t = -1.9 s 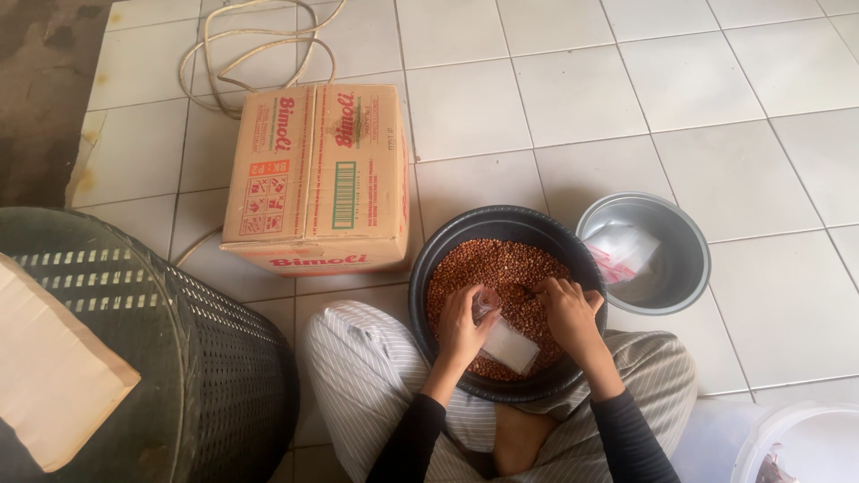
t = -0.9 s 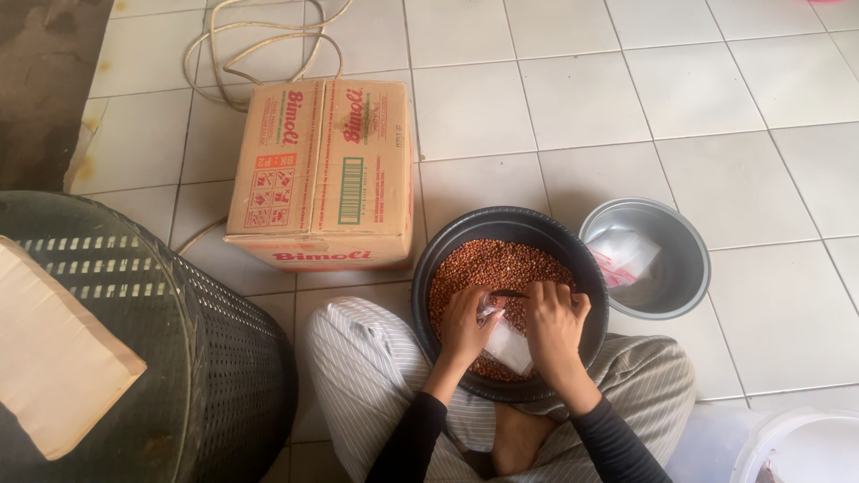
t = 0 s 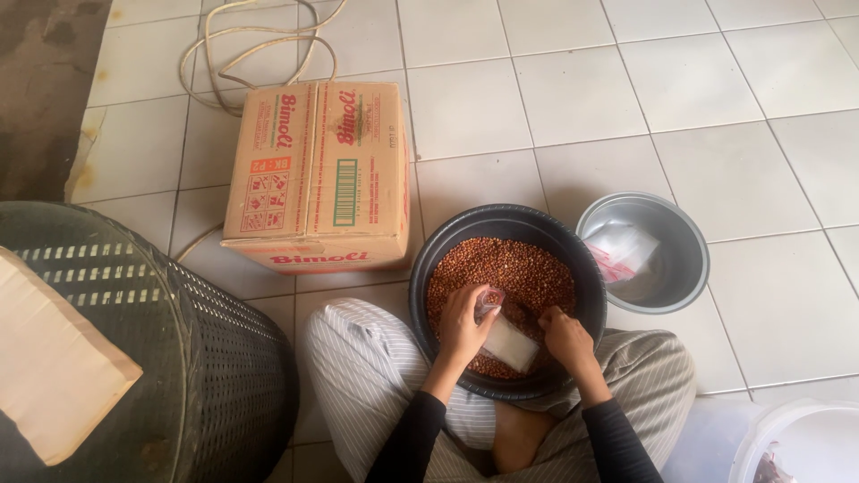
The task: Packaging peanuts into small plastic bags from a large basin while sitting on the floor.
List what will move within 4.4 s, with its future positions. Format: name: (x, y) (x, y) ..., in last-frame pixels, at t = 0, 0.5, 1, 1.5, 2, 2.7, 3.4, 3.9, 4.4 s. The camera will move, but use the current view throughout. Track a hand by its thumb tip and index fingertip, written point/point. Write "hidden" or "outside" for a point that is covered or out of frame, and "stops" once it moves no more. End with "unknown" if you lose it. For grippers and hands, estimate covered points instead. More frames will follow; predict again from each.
small dark spoon: (529, 314) (527, 296) (525, 295) hidden hidden hidden hidden hidden hidden
small clear plastic bag: (489, 303) (485, 306) (484, 307) (478, 308) (497, 318) (494, 323) (495, 324) (500, 303) (497, 306)
left hand: (498, 311)/(488, 287) (498, 313)/(486, 286) (498, 314)/(487, 288) (495, 312)/(473, 296) (490, 308)/(486, 296) (486, 307)/(482, 307) (488, 310)/(484, 310) (505, 318)/(493, 300) (498, 312)/(492, 303)
right hand: (539, 319)/(549, 318) (543, 299)/(550, 297) (536, 296)/(549, 300) (531, 316)/(526, 306) (501, 297)/(503, 293) (498, 310)/(506, 312) (495, 312)/(501, 311) (516, 296)/(513, 295) (516, 296)/(512, 295)

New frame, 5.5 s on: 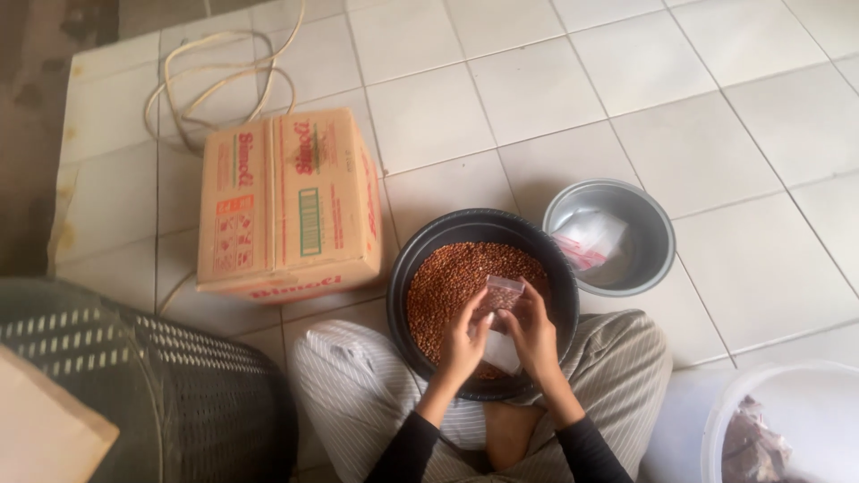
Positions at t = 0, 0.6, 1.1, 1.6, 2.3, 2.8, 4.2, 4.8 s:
small clear plastic bag: (501, 298) (835, 418) outside hidden hidden hidden hidden hidden
small clear plastic bag: hidden hidden hidden hidden hidden (490, 347) (491, 353) (496, 371)
left hand: (487, 319)/(485, 292) (802, 436)/(833, 406) outside (717, 394)/(757, 366) (479, 339)/(481, 325) (476, 332)/(478, 330) (470, 325)/(467, 336) (487, 336)/(479, 342)
right hand: (496, 311)/(521, 279) (778, 441)/(843, 423) outside (723, 404)/(762, 362) (488, 337)/(492, 314) (496, 323)/(501, 321) (503, 324)/(501, 326) (498, 328)/(486, 337)

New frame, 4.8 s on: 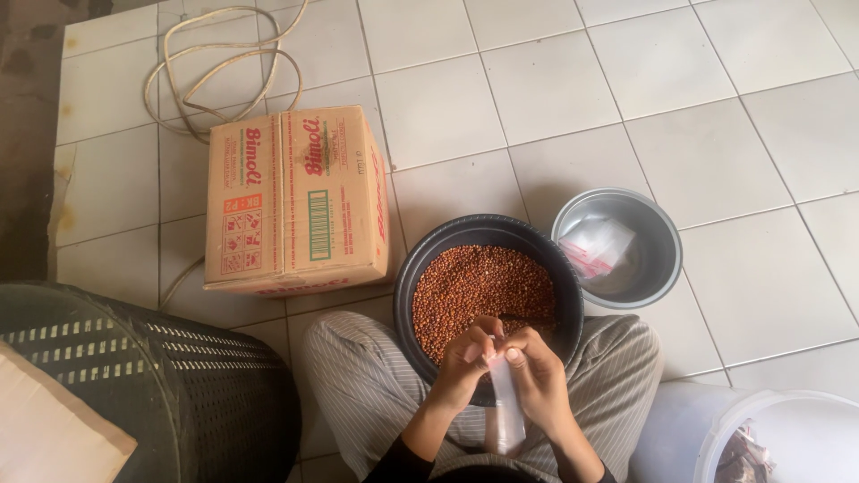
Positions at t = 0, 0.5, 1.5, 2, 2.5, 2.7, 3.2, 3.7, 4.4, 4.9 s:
small clear plastic bag: (505, 393) (481, 387) (479, 379) (476, 380) (486, 404) (485, 401) (489, 385) (478, 388) (495, 362) (455, 327)
left hand: (498, 358)/(488, 362) (498, 362)/(489, 366) (499, 348)/(499, 353) (505, 350)/(500, 354) (509, 370)/(500, 377) (500, 371)/(497, 375) (499, 354)/(497, 360) (494, 368)/(509, 383) (493, 375)/(499, 368) (470, 336)/(453, 307)
right hand: (509, 351)/(496, 357) (507, 361)/(501, 370) (506, 356)/(504, 363) (511, 353)/(510, 360) (513, 369)/(510, 377) (516, 370)/(509, 376) (502, 375)/(495, 381) (500, 390)/(495, 374) (500, 362)/(494, 358) (539, 316)/(543, 317)

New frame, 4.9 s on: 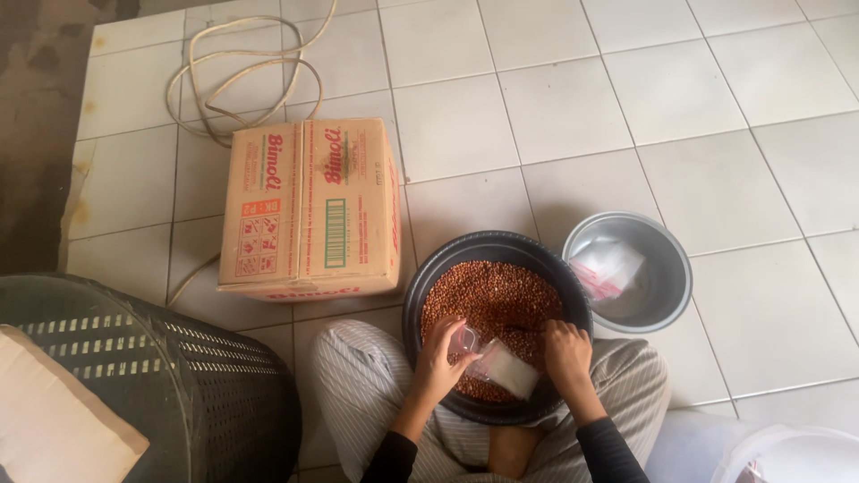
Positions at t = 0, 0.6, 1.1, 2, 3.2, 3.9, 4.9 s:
small dark spoon: (528, 329) (516, 319) (511, 327) (506, 326) (482, 339) (521, 306) (511, 323)
right hand: (546, 334)/(549, 336) (530, 337)/(529, 331) (527, 334)/(526, 333) (522, 337)/(518, 334) (504, 346)/(497, 343) (545, 316)/(550, 316) (528, 329)/(528, 329)

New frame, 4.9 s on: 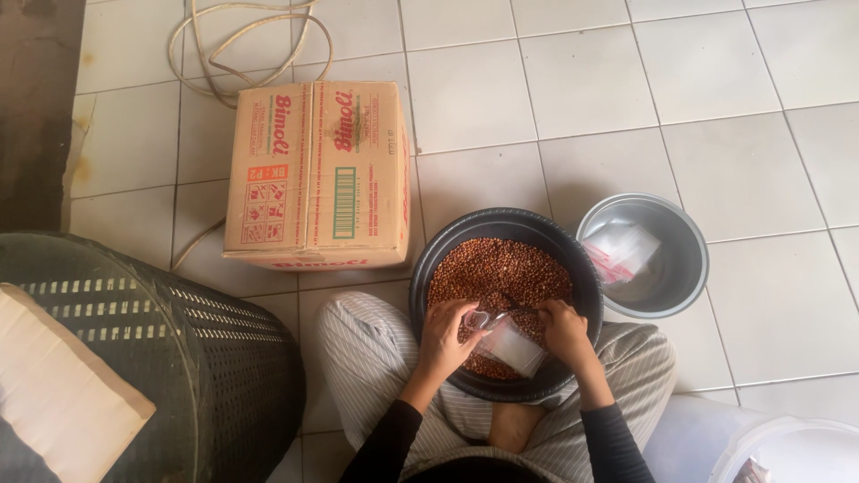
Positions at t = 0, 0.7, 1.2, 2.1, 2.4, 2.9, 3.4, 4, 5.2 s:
small dark spoon: (521, 305) (502, 317) (510, 301) (517, 308) (525, 296) (519, 298) (501, 314) (514, 289) (518, 292)
right hand: (538, 311)/(538, 311) (540, 317)/(530, 316) (553, 301)/(544, 297) (535, 314)/(536, 313) (548, 306)/(546, 304) (545, 301)/(544, 302) (529, 311)/(530, 310) (551, 287)/(552, 280) (561, 293)/(554, 290)

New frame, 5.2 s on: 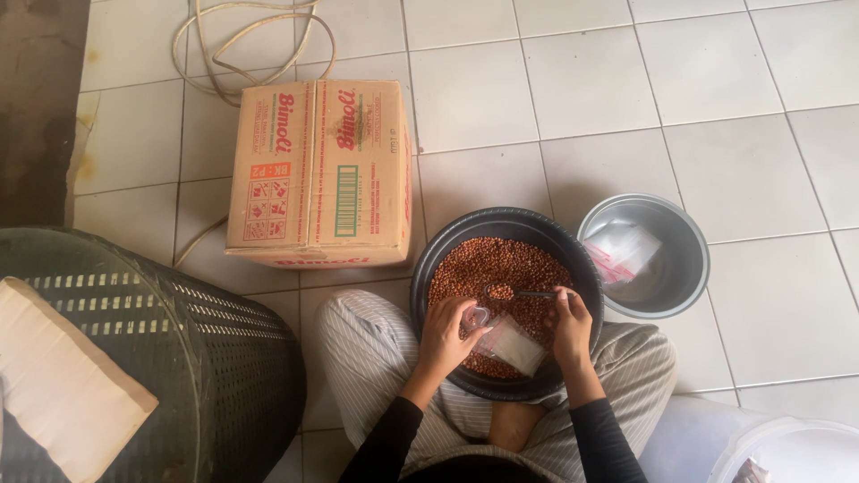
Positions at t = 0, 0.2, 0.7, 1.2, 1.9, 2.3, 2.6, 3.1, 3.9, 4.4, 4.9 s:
small dark spoon: (519, 293) (519, 293) (508, 304) (512, 306) (526, 283) (526, 272) (510, 281) (511, 289) (493, 313) (536, 266) (500, 271)
right hand: (563, 293)/(556, 291) (566, 290)/(557, 289) (552, 290)/(544, 288) (551, 293)/(547, 290) (573, 278)/(565, 274) (564, 280)/(560, 275) (535, 286)/(528, 283) (554, 286)/(546, 282) (506, 315)/(508, 312) (573, 277)/(569, 271) (536, 286)/(532, 282)

